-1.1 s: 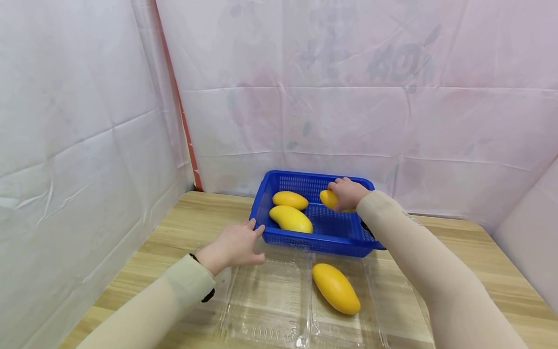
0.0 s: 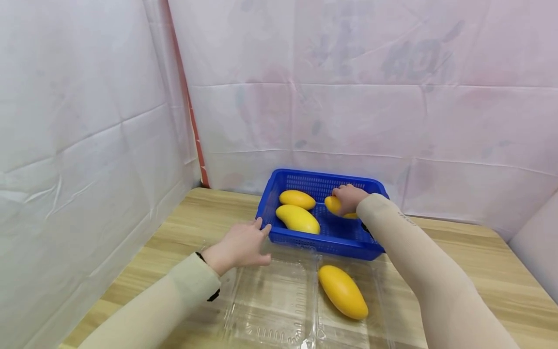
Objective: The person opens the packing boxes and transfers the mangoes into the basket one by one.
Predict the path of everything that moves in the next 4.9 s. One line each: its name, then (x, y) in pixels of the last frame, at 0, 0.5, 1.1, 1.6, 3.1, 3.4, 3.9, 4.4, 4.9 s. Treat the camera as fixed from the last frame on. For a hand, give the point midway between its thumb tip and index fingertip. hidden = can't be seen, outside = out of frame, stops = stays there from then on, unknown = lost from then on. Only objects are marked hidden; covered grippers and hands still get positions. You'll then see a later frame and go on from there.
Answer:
right hand: (344, 207) (344, 209) (344, 211) (344, 210) (355, 205) (356, 205) (359, 213) (359, 215) (360, 225)

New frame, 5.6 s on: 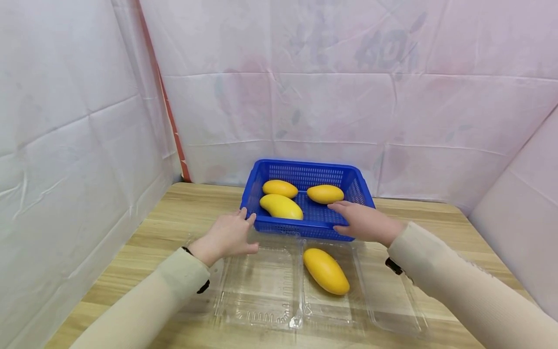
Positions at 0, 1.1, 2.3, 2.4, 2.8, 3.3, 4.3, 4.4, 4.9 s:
long yellow mango: (327, 271) (327, 271) (327, 271) (327, 271) (326, 272) (329, 274) (334, 267) (334, 266) (334, 260)
right hand: (342, 220) (338, 238) (325, 265) (325, 266) (323, 268) (325, 270) (331, 264) (331, 264) (333, 258)

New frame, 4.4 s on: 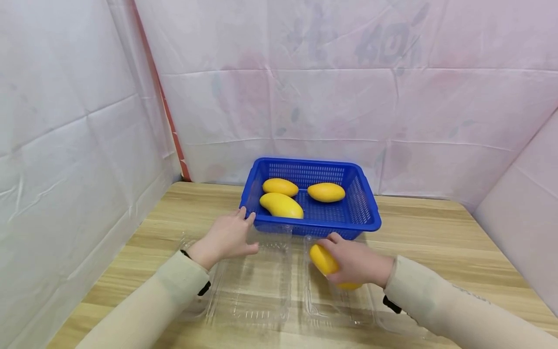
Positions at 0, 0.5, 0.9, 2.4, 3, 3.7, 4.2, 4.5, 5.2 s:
long yellow mango: (335, 266) (335, 260) (336, 256) (340, 237) (341, 228) (340, 221) (340, 215) (339, 211) (337, 205)
right hand: (332, 263) (334, 257) (336, 255) (343, 237) (346, 229) (344, 223) (346, 215) (345, 212) (342, 207)

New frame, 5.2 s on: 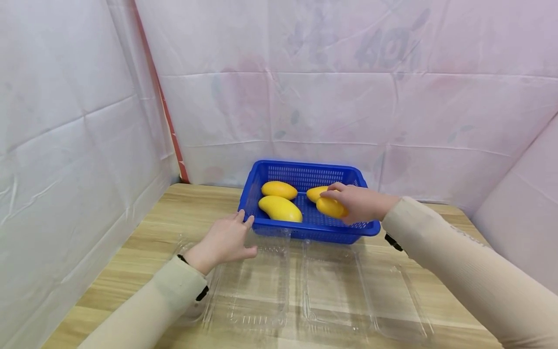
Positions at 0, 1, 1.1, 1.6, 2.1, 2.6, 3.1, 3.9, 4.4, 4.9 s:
right hand: (341, 210) (337, 207) (337, 208) (338, 209) (336, 209) (336, 210) (335, 209) (332, 212) (330, 215) (329, 218)

